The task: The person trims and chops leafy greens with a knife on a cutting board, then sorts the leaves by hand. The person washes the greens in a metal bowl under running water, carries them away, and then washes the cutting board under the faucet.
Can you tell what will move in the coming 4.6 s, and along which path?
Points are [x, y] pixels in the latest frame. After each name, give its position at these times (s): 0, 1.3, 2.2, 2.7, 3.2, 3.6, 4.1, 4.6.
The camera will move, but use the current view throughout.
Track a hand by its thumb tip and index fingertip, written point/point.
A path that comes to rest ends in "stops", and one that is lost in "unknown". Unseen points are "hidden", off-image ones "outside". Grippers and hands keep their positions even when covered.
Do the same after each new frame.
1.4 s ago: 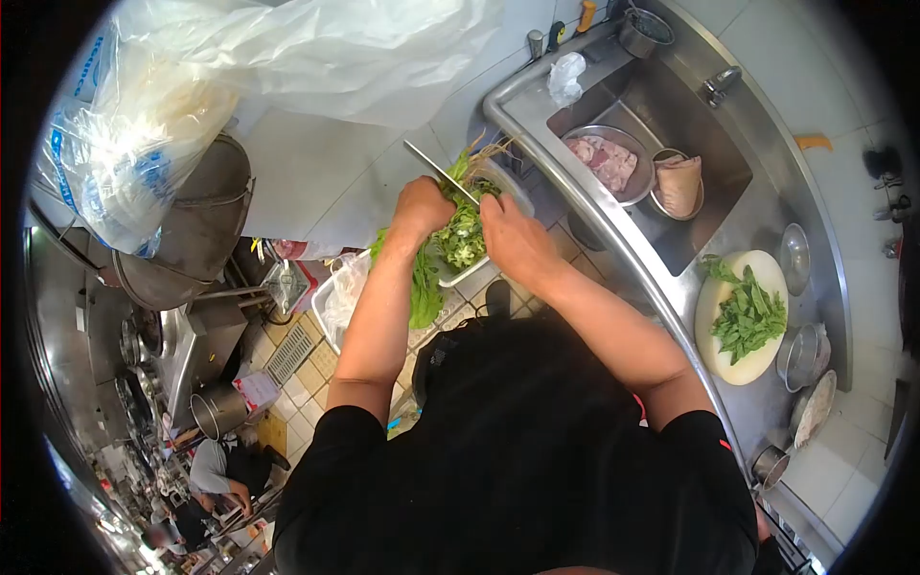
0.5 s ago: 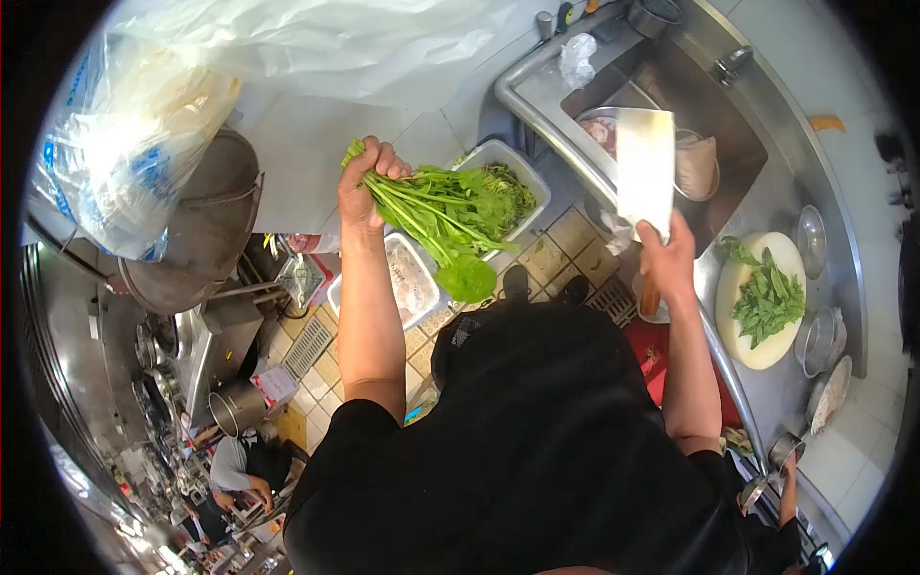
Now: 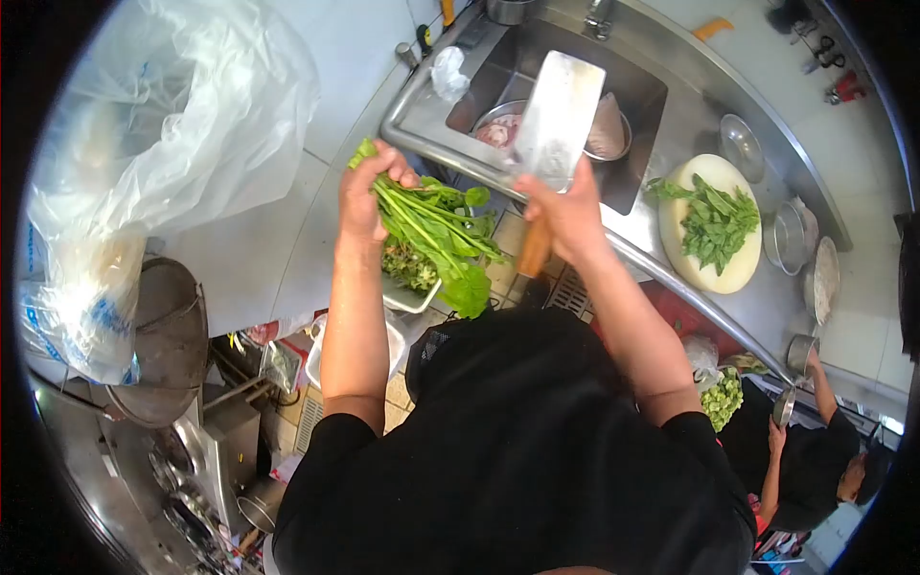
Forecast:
cleaver with wooden handle: [556, 132] [481, 112] [679, 220] [740, 303] [758, 311] [760, 298] [762, 252] [746, 226]
bunch of long-stemmed leafy greens: [431, 230] [390, 255] [376, 252] [647, 185] [723, 203] [713, 205] [707, 200] [699, 198]
small bunch of leafy greens: [713, 221] [713, 221] [713, 221] [713, 221] [713, 221] [702, 243] [698, 245] hidden
left hand: [386, 151]/[389, 158] [422, 197]/[416, 194] [322, 191]/[324, 200] [696, 149]/[676, 146] [754, 231]/[738, 190] [720, 242]/[739, 215] [715, 251]/[733, 208] [718, 241]/[725, 214]
right hand: [525, 176]/[546, 152] [452, 158]/[478, 128] [668, 253]/[671, 243] [732, 333]/[737, 324] [753, 338]/[756, 332] [750, 327]/[761, 316] [756, 293]/[756, 293] [738, 266]/[743, 266]

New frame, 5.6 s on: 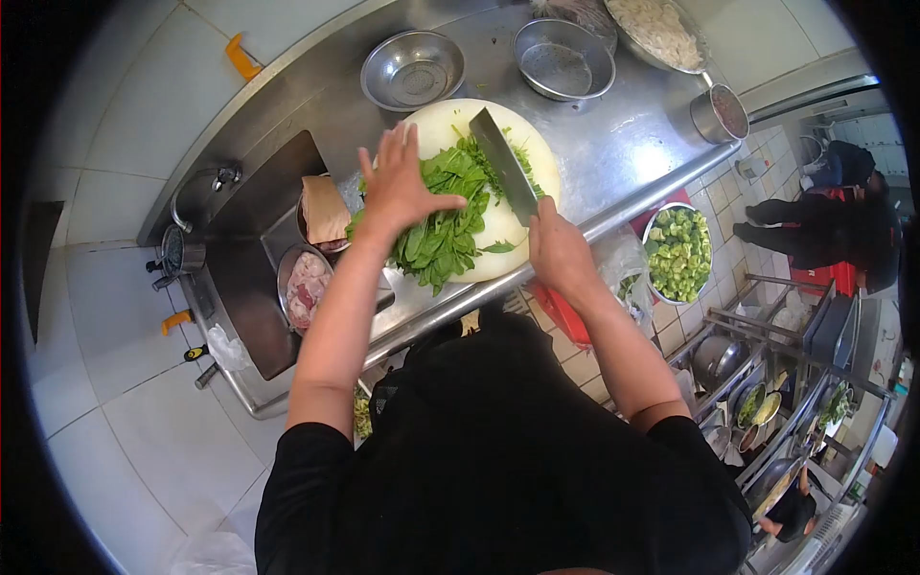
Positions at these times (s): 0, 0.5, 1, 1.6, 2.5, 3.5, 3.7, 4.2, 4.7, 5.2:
cleaver with wooden handle: [507, 170] [435, 176] [479, 198] [464, 174] [456, 204] [418, 193] [418, 187] [443, 181] [594, 160] [578, 156]
bunch of long-stemmed leafy greens: [443, 213] [449, 194] [448, 190] [445, 188] [463, 178] [437, 186] [449, 182] [458, 179] [461, 180] [477, 166]
left hand: [458, 203]/[406, 130] [460, 245]/[412, 192] [428, 224]/[403, 196] [446, 234]/[395, 164] [398, 213]/[387, 199] [358, 205]/[357, 198] [414, 223]/[405, 208] [408, 216]/[403, 203] [480, 236]/[440, 155] [440, 202]/[435, 166]
right hand: [538, 222]/[545, 217] [477, 228]/[480, 215] [518, 238]/[521, 234] [495, 234]/[504, 229] [484, 249]/[491, 241] [447, 244]/[454, 239] [445, 233]/[452, 228] [466, 239]/[476, 231] [608, 210]/[609, 186] [580, 192]/[583, 154]

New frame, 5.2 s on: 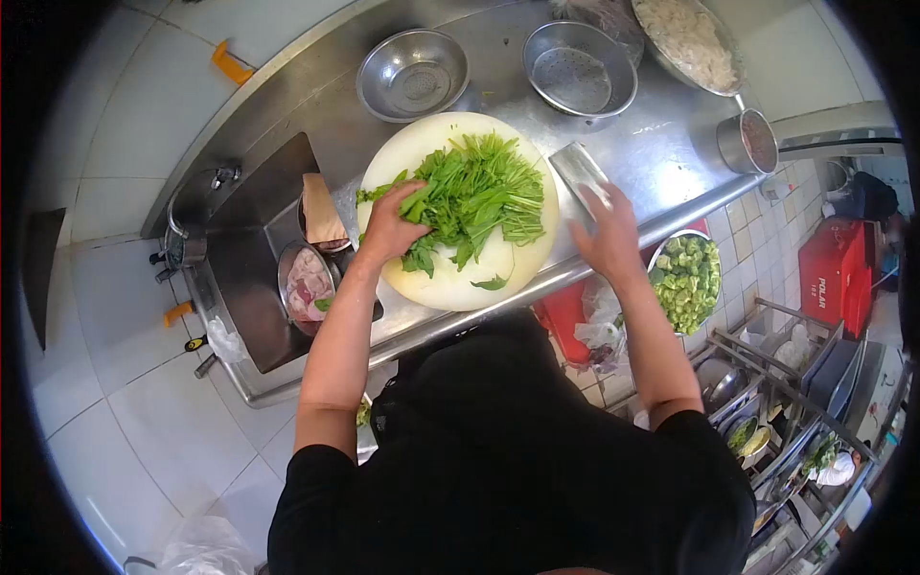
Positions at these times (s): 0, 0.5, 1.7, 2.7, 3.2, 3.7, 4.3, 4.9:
bunch of long-stemmed leafy greens: [467, 194] [436, 204] [431, 200] [373, 175] [404, 41] [424, 72] [424, 69] [383, 87]
round steel bowl: [413, 76] [413, 76] [413, 76] [413, 76] [413, 76] [413, 76] [415, 75] [379, 90]
left hand: [429, 227]/[426, 188] [422, 244]/[424, 216] [401, 237]/[382, 205] [355, 187]/[356, 151] [398, 49]/[399, 38] [398, 60]/[402, 55] [392, 80]/[400, 58] [347, 129]/[345, 128]
right hand: [579, 226]/[587, 185] [460, 170]/[461, 150] [503, 178]/[500, 172] [608, 285]/[614, 289] [571, 421]/[567, 426] [565, 436]/[570, 444] [486, 56]/[480, 46] [416, 70]/[420, 56]

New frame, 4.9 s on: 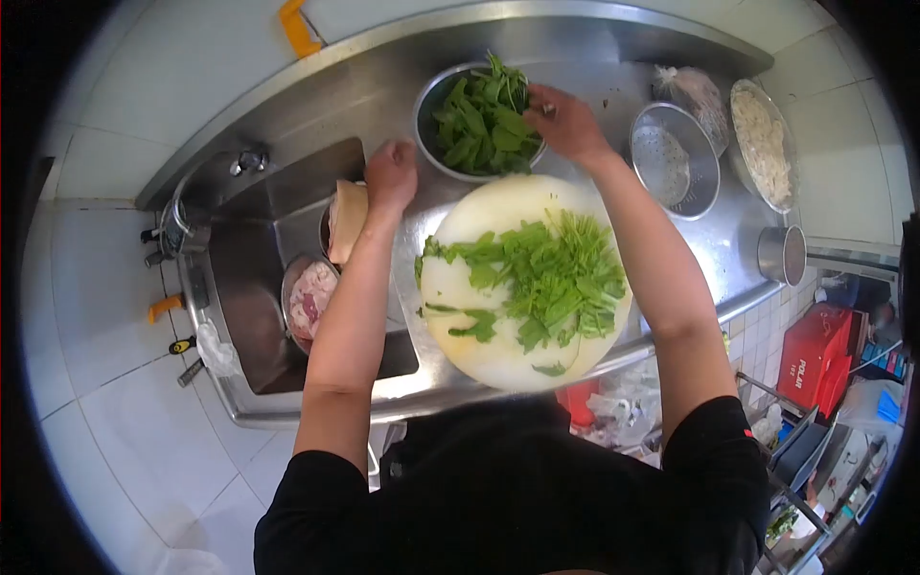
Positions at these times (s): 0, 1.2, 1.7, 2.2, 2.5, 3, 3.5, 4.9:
bunch of long-stemmed leafy greens: [486, 121] [534, 279] [514, 282] [530, 280] [531, 284] [516, 278] [552, 279] [489, 123]
left hand: [418, 152]/[416, 149] [479, 271]/[489, 259] [486, 294]/[485, 236] [489, 270]/[490, 270] [465, 267]/[481, 254] [465, 261]/[484, 248] [517, 300]/[504, 246] [499, 123]/[495, 114]
right hand: [533, 117]/[537, 100] [606, 292]/[599, 271] [546, 309]/[544, 265] [590, 269]/[587, 252] [602, 290]/[596, 264] [567, 306]/[560, 271] [595, 270]/[591, 247] [492, 111]/[497, 89]

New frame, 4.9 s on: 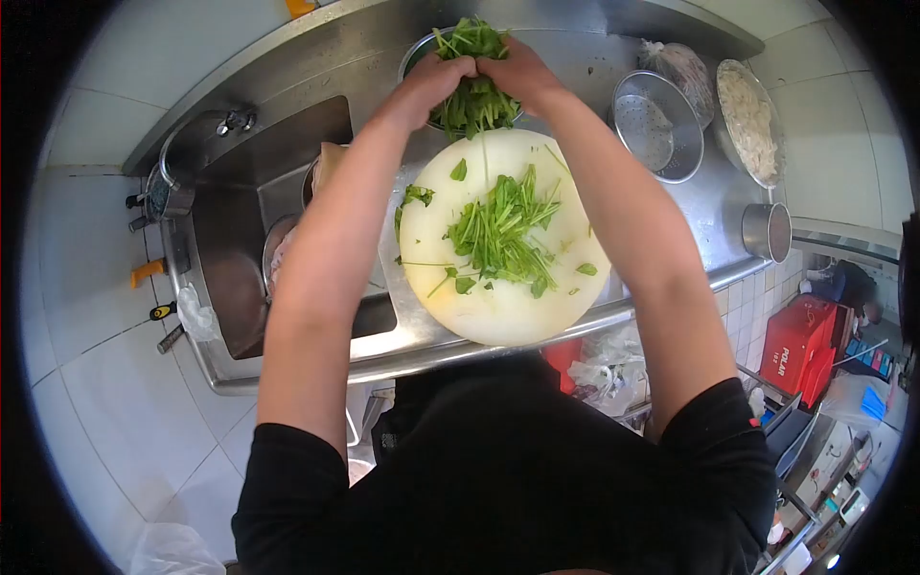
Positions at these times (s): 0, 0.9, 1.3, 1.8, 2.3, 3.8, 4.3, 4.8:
left hand: [480, 75]/[478, 70] [458, 181]/[456, 180] [407, 200]/[409, 194] [303, 355]/[305, 354] [262, 415]/[241, 409] [424, 193]/[423, 189] [438, 116]/[434, 100] [430, 226]/[427, 211]
right hand: [475, 65]/[481, 48] [509, 150]/[498, 131] [479, 184]/[472, 182] [480, 183]/[475, 164] [497, 264]/[498, 260] [519, 112]/[516, 106] [471, 50]/[479, 46] [496, 256]/[493, 239]

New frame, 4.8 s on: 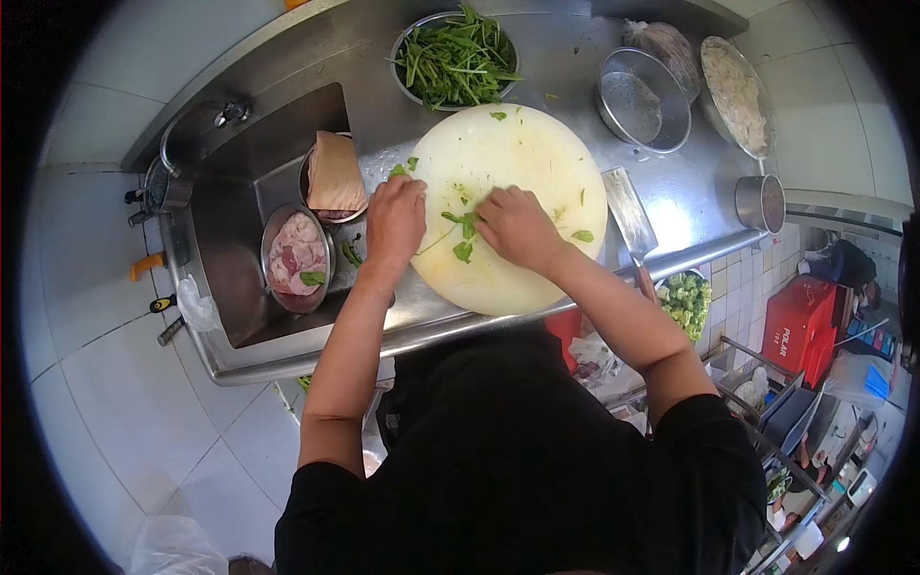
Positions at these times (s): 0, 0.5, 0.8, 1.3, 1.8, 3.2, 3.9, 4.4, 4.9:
bunch of long-stemmed leafy greens: [456, 60] [456, 60] [456, 60] [456, 60] [456, 60] [456, 60] [456, 60] [476, 63] [373, 62]
round steel bowl: [456, 62] [456, 62] [456, 62] [456, 62] [456, 62] [456, 62] [456, 62] [477, 65] [375, 65]
left hand: [424, 197]/[422, 184] [417, 249]/[410, 233] [441, 267]/[439, 249] [442, 153]/[442, 150] [447, 147]/[443, 125] [273, 219]/[273, 210] [219, 120]/[229, 115] [220, 111]/[230, 123] [206, 177]/[219, 168]
right hand: [490, 225]/[487, 209] [490, 275]/[510, 209] [474, 241]/[475, 223] [509, 168]/[520, 174] [529, 69]/[532, 66] [503, 207]/[526, 193] [490, 62]/[510, 59] [522, 93]/[529, 89] [423, 63]/[427, 65]

